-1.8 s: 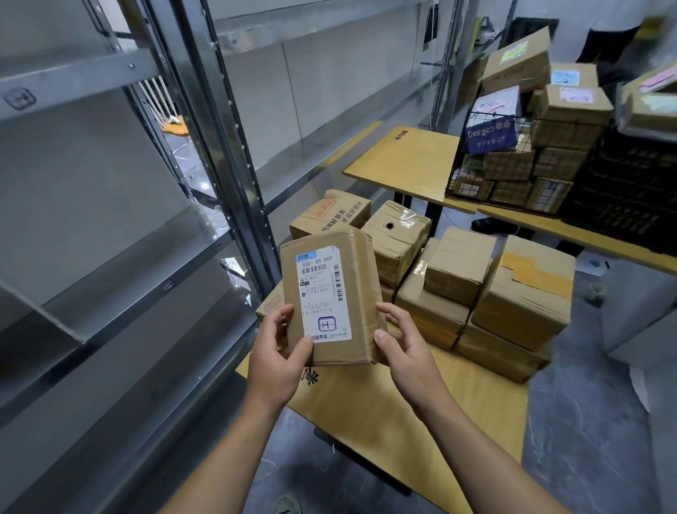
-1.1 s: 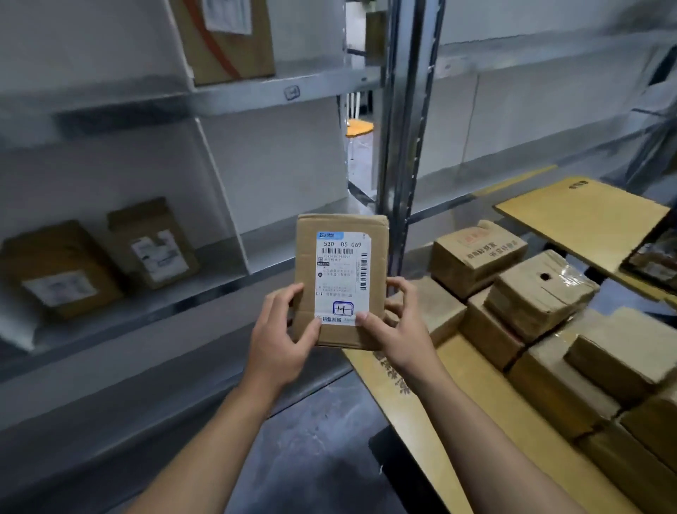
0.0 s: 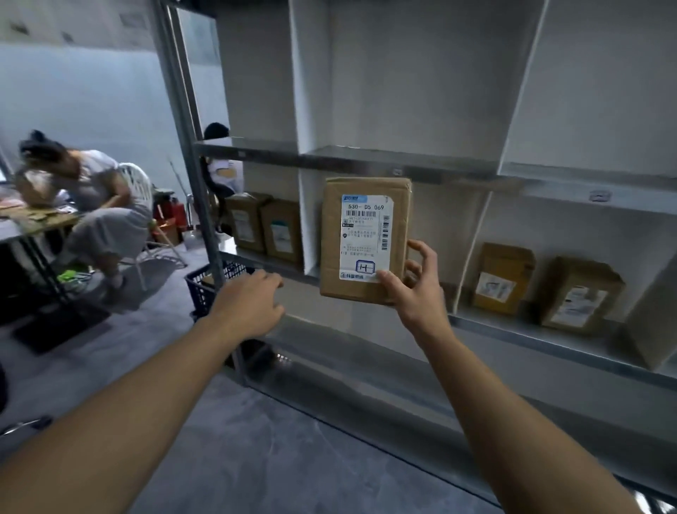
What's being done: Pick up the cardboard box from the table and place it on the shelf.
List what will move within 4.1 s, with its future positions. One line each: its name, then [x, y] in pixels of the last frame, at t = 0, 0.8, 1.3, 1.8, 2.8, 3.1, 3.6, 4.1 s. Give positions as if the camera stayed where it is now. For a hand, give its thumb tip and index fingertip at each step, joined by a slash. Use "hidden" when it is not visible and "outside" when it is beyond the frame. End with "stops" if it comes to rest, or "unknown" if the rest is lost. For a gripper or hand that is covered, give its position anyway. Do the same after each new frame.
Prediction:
cardboard box with blue-topped white label: [365, 240] [241, 130] [216, 102] [219, 107] [221, 110] [221, 110] hidden hidden
left hand: [284, 301]/[282, 281] [199, 188]/[198, 177] [185, 152]/[188, 141] [191, 145]/[196, 136] [193, 150]/[201, 139] [221, 167]/[229, 154] [306, 244]/[324, 232] [399, 377]/[431, 368]
right hand: [379, 269]/[410, 239] [249, 153]/[268, 131] [223, 120]/[243, 103] [227, 122]/[242, 106] [230, 123]/[246, 111] [249, 159]/[258, 154] [335, 283]/[359, 277] outside

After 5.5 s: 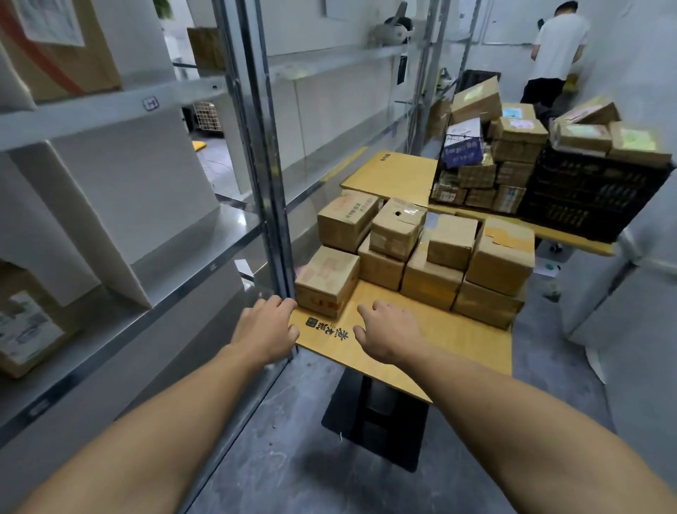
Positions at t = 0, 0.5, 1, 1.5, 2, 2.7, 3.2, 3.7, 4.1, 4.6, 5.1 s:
narrow cardboard box with red print: [327, 281] [327, 281] [330, 275] [334, 281] [323, 265] [253, 249] [95, 301] hidden hidden hidden hidden
left hand: [295, 321]/[296, 300] [308, 269]/[309, 262] [310, 273]/[312, 266] [312, 277]/[311, 269] [321, 279]/[314, 256] [257, 276]/[237, 248] outside unknown
right hand: [354, 323]/[361, 310] [338, 274]/[344, 270] [332, 280]/[343, 269] [346, 282]/[351, 272] [339, 267]/[338, 260] [265, 267]/[270, 238] [128, 331]/[136, 276] unknown

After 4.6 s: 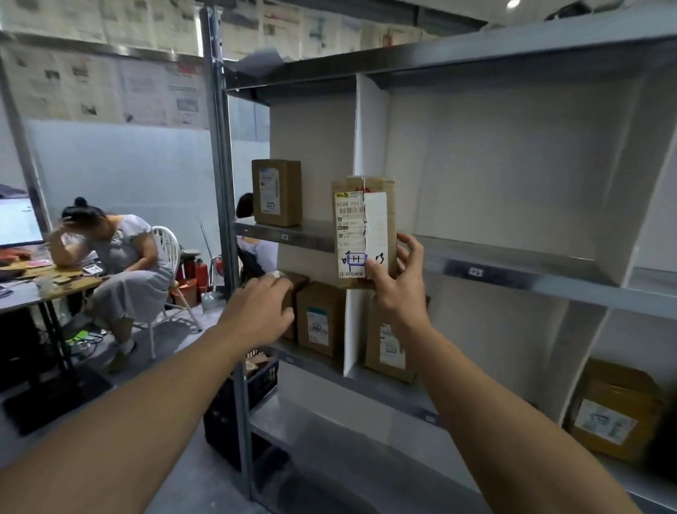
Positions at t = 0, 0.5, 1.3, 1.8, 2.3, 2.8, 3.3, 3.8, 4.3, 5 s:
narrow cardboard box with red print: [364, 232] [306, 195] [311, 197] [315, 198] [316, 198] [316, 198] hidden hidden hidden hidden
left hand: [292, 305]/[290, 284] [259, 249]/[261, 234] [275, 227]/[281, 216] [279, 233]/[285, 222] [277, 238]/[283, 226] [309, 264]/[317, 250] [439, 387]/[455, 366] outside unknown
right hand: [370, 258]/[399, 232] [306, 215]/[327, 195] [310, 213]/[329, 187] [316, 212]/[336, 186] [312, 221]/[323, 205] [346, 270]/[356, 261] [519, 448]/[549, 438] unknown

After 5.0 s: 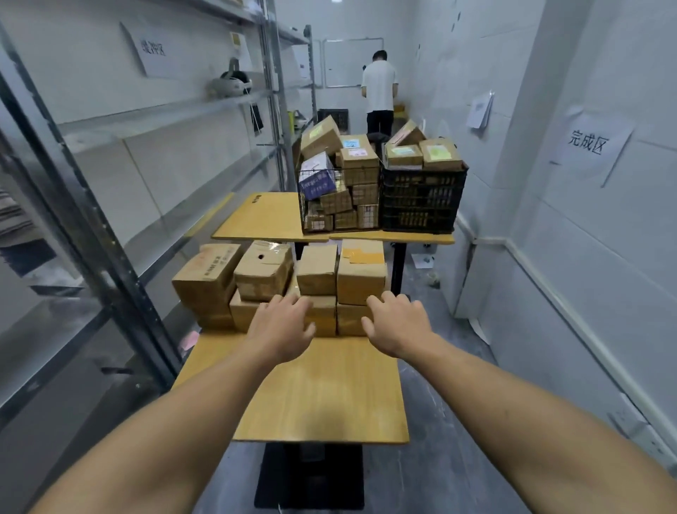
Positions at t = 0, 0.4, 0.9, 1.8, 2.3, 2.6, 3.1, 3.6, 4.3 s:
cardboard box with orange tape: [362, 271] [362, 271] [363, 267] [372, 245] [363, 239] [368, 237] [356, 234] [291, 247] outside
left hand: [318, 320]/[313, 299] [338, 271]/[333, 259] [349, 268]/[343, 259] [348, 253]/[345, 244] [353, 253]/[344, 235] [339, 253]/[336, 239] [338, 251]/[323, 241] [283, 273]/[264, 254] outside
right hand: [363, 314]/[372, 308] [369, 265]/[371, 260] [369, 263]/[374, 256] [395, 248]/[394, 235] [381, 240]/[381, 242] [387, 242]/[389, 226] [384, 245]/[377, 230] [306, 259]/[311, 236] [47, 451]/[67, 384]

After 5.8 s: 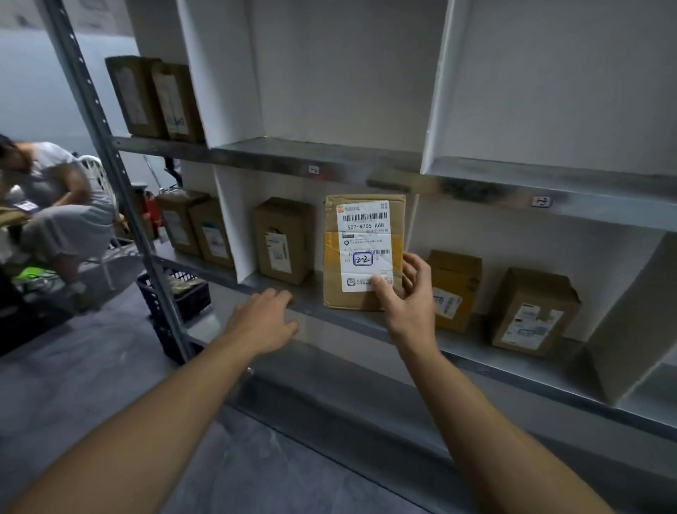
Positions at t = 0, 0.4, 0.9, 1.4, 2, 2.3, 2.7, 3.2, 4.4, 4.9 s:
cardboard box with orange tape: [364, 252] [339, 258] [342, 258] [352, 264] [353, 265] [352, 266] [352, 266] [352, 266] hidden hidden
left hand: [298, 320]/[291, 296] [283, 296]/[283, 281] [298, 278]/[303, 266] [305, 281]/[309, 272] [304, 286]/[305, 279] [307, 286]/[311, 276] [308, 313]/[319, 300] [362, 383]/[383, 363] unknown
right hand: [373, 277]/[401, 251] [344, 275]/[366, 261] [345, 272]/[365, 265] [350, 283]/[373, 271] [351, 287]/[374, 272] [357, 294]/[376, 283] [352, 342]/[367, 342] [415, 458]/[444, 465] unknown

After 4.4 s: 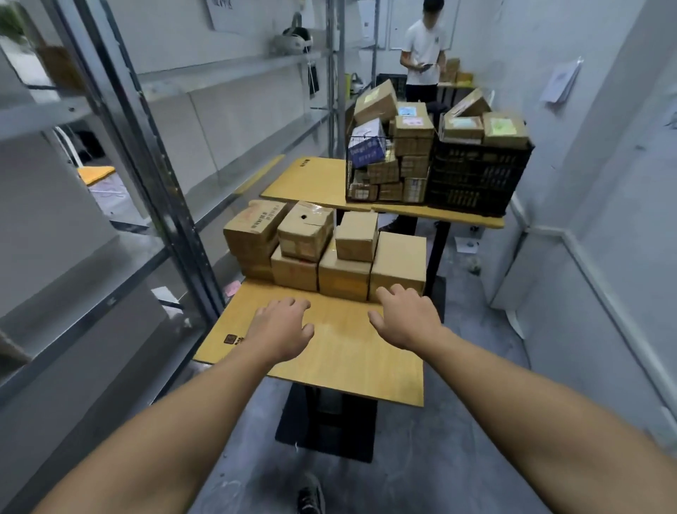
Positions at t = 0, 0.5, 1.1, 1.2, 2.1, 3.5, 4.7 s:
small plain cardboard box with label: [357, 235] [357, 235] [360, 236] [364, 233] [393, 219] [393, 222] [149, 258]
left hand: [312, 319]/[308, 300] [344, 229]/[343, 219] [352, 234]/[350, 227] [355, 233]/[354, 223] [392, 222]/[387, 206] [385, 231]/[381, 209] [67, 365]/[45, 337]
right hand: [370, 308]/[380, 300] [367, 235]/[374, 233] [368, 233]/[375, 227] [374, 230]/[380, 224] [411, 222]/[407, 219] [407, 225]/[420, 208] [173, 273]/[177, 236]

